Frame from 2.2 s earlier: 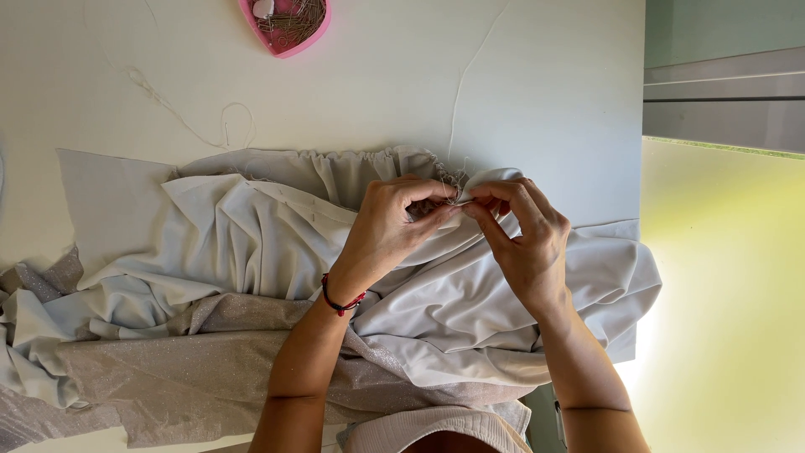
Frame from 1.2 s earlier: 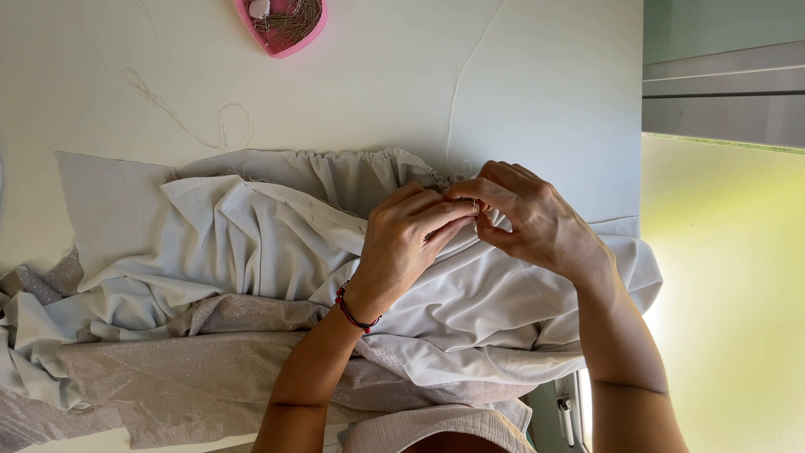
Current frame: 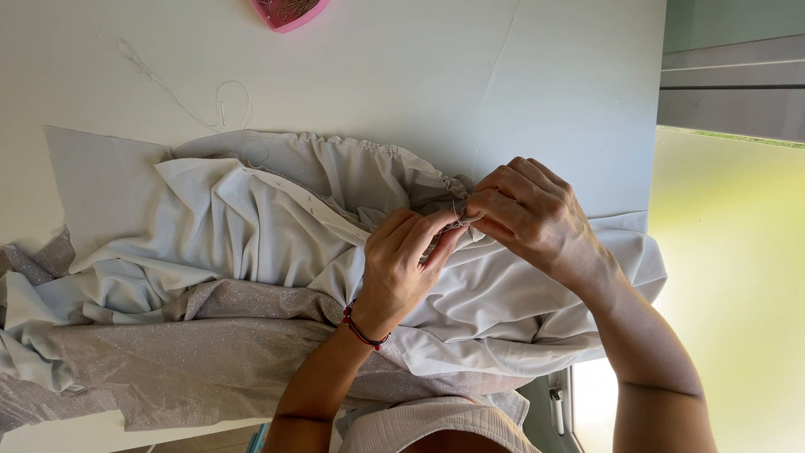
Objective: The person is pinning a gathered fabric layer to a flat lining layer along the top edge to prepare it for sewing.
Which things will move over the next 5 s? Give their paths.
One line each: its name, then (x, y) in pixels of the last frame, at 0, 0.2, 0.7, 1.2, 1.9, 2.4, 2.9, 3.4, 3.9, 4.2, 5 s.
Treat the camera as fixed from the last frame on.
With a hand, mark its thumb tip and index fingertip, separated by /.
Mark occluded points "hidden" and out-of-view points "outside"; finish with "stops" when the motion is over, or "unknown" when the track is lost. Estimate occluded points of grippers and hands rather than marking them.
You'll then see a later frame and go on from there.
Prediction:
light grey garment with gathered glittery layer: (428, 287) (428, 286) (428, 285) (427, 287) (429, 292) (428, 292) (422, 292) (414, 280) (396, 261) (379, 252) (377, 253)
left hand: (460, 220)/(461, 215) (456, 220)/(451, 221) (456, 215)/(459, 215) (456, 215)/(465, 209) (450, 207)/(457, 210) (455, 219)/(454, 240) (452, 210)/(432, 200) (448, 193)/(422, 179) (447, 130)/(416, 124) (445, 107)/(401, 110) (450, 111)/(431, 104)
right hand: (464, 202)/(475, 211) (463, 203)/(478, 211) (467, 191)/(476, 209) (471, 189)/(479, 208) (481, 191)/(485, 208) (468, 201)/(483, 214) (454, 185)/(468, 192) (460, 209)/(476, 199) (471, 150)/(477, 122) outside (332, 11)/(326, 5)

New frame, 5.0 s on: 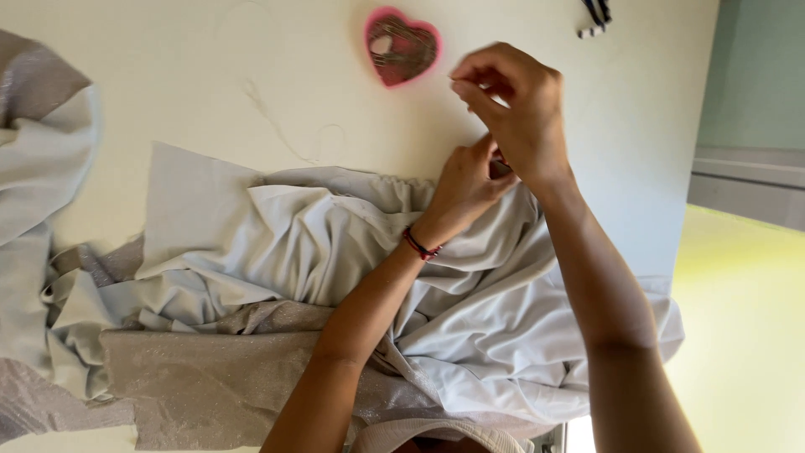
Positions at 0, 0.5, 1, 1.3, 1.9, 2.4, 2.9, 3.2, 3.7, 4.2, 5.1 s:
light grey garment with gathered glittery layer: (440, 287) (475, 289) (473, 292) (471, 293) (472, 293) (465, 295) (461, 294) (463, 292) (464, 295) (468, 294) (435, 292)
metal sewing pin: (450, 79) (535, 185) (527, 188) (528, 184) (533, 187) (530, 193) (533, 192) hidden hidden hidden hidden
left hand: (523, 170)/(506, 161) (545, 180)/(517, 169) (537, 177)/(518, 174) (535, 179)/(520, 176) (539, 178)/(517, 169) (531, 183)/(509, 174) (535, 187)/(518, 178) (534, 180)/(519, 171) (529, 188)/(531, 184) (540, 214)/(540, 189) (531, 193)/(492, 188)
right hand: (456, 84)/(457, 80) (545, 192)/(547, 191) (532, 197)/(536, 193) (533, 194)/(536, 192) (535, 195)/(539, 195) (534, 200)/(549, 211) (534, 198)/(555, 221) (535, 199)/(554, 207) (547, 205)/(557, 194) (549, 198)/(557, 194) (440, 33)/(423, 55)

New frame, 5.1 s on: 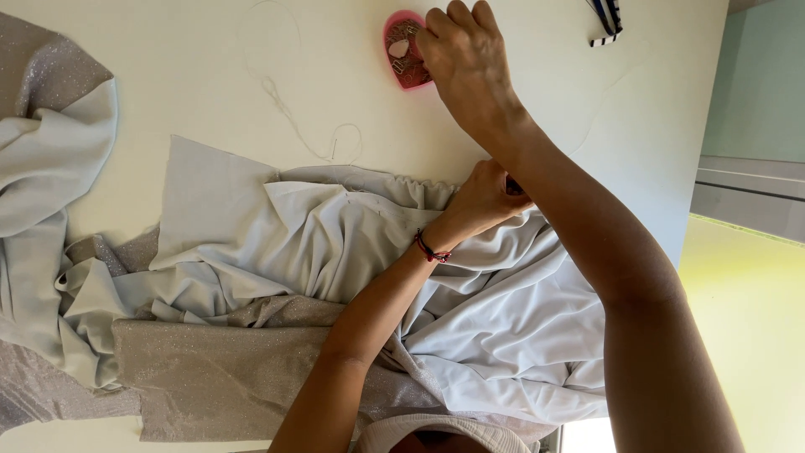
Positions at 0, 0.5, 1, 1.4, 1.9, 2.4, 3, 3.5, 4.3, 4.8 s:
light grey garment with gathered glittery layer: (443, 289) (444, 289) (460, 293) (468, 297) (470, 295) (473, 297) (475, 299) (478, 300) (473, 298) (471, 302)
metal sewing pin: hidden hidden hidden (443, 50) (539, 199) (540, 197) (541, 192) (541, 196) (542, 208) hidden
left hand: (539, 196)/(502, 189) (537, 191)/(524, 190) (548, 194)/(529, 182) (539, 199)/(514, 193) (539, 192)/(524, 181) (540, 191)/(528, 184) (547, 195)/(544, 192) (549, 192)/(544, 174) (548, 197)/(542, 179) (552, 212)/(563, 200)
right hand: (456, 39)/(439, 59) (430, 61)/(429, 50) (516, 52)/(514, 57) (449, 53)/(451, 61) (549, 206)/(549, 196) (547, 206)/(550, 202) (542, 201)/(547, 198) (550, 201)/(550, 201) (547, 212)/(575, 208) (551, 232)/(551, 220)

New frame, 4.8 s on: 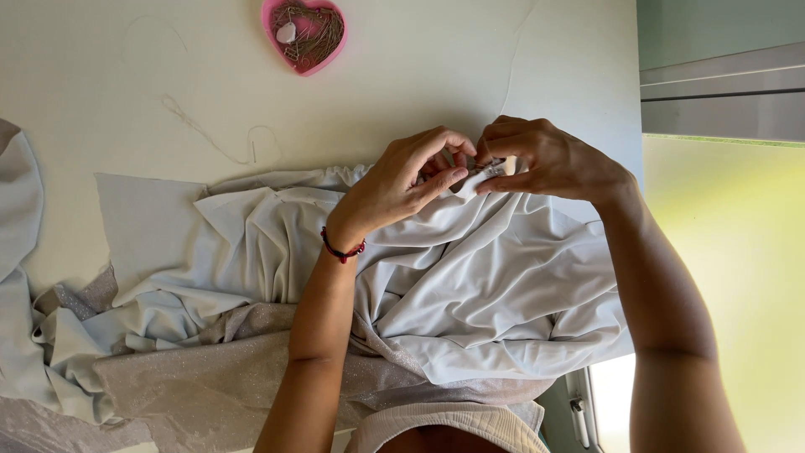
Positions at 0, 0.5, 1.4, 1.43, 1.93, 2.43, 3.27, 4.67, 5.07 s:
light grey garment with gathered glittery layer: (409, 277) (397, 282) (395, 281) (395, 281) (401, 276) (405, 277) (379, 282) (420, 276) (425, 270)
left hand: (465, 169)/(474, 153) (380, 248)/(378, 234) (426, 209)/(406, 168) (429, 206)/(412, 166) (457, 192)/(445, 171) (469, 174)/(460, 162) (443, 162)/(422, 183) (459, 162)/(463, 163) (456, 157)/(462, 155)
right hand: (483, 189)/(479, 176) (486, 209)/(492, 187) (462, 181)/(463, 171) (462, 182)/(463, 172) (471, 174)/(471, 164) (475, 167)/(474, 160) (352, 7)/(322, 28) (473, 172)/(473, 167) (478, 172)/(479, 167)

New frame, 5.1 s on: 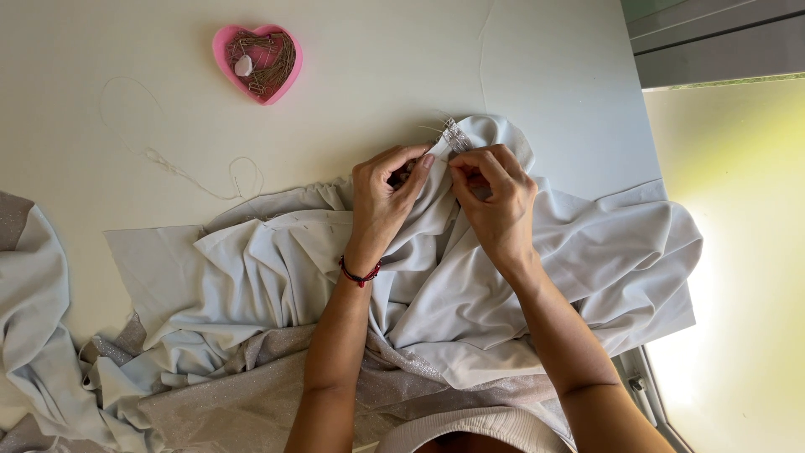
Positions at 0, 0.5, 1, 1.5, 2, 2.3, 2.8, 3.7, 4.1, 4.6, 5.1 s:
light grey garment with gathered glittery layer: (418, 279) (418, 279) (412, 279) (394, 294) (387, 294) (383, 300) (397, 291) (406, 284) (404, 285) stops
left hand: (429, 157)/(437, 153) (434, 158)/(442, 151) (428, 158)/(438, 156) (423, 167)/(410, 178) (424, 170)/(401, 188) (425, 168)/(433, 168) (429, 177)/(420, 161) (426, 179)/(421, 164) (428, 172)/(420, 166) (428, 176)/(426, 170) (421, 176)/(417, 161)
right hand: (457, 168)/(457, 162) (446, 161)/(450, 158) (444, 163)/(454, 161) (310, 80)/(315, 79) (288, 51)/(279, 32) (270, 28)/(271, 37) (444, 166)/(451, 156) (439, 185)/(444, 177) (442, 186)/(446, 182) (436, 179)/(440, 177) (440, 183)/(455, 181)

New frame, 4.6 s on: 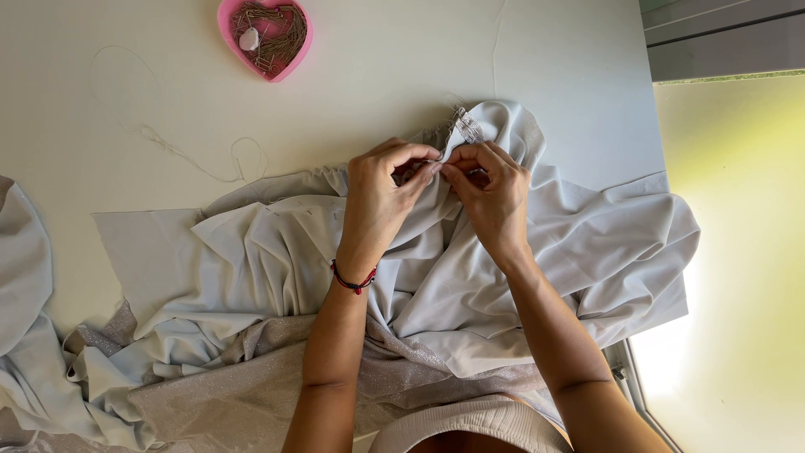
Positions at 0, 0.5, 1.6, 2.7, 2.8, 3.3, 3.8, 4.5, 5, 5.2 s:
light grey garment with gathered glittery layer: (413, 273) (407, 275) (383, 285) (385, 283) (384, 283) (382, 282) (375, 286) (381, 275) stops
metal sewing pin: hidden hidden hidden hidden hidden hidden hidden (251, 34) (242, 34) (265, 9)
left hand: (441, 160)/(440, 155) (434, 160)/(430, 145) (411, 203)/(397, 168) (416, 176)/(415, 166) (416, 172)/(416, 163) (414, 165)/(381, 182) (417, 169)/(368, 188) stops
right hand: (447, 165)/(451, 163) (449, 170)/(464, 168) (436, 157)/(432, 148) (415, 169)/(416, 159) (415, 168)/(414, 155) (292, 46)/(288, 31) (275, 30)/(264, 24) (255, 34)/(238, 23) (255, 24)/(242, 27) (278, 7)/(272, 11)

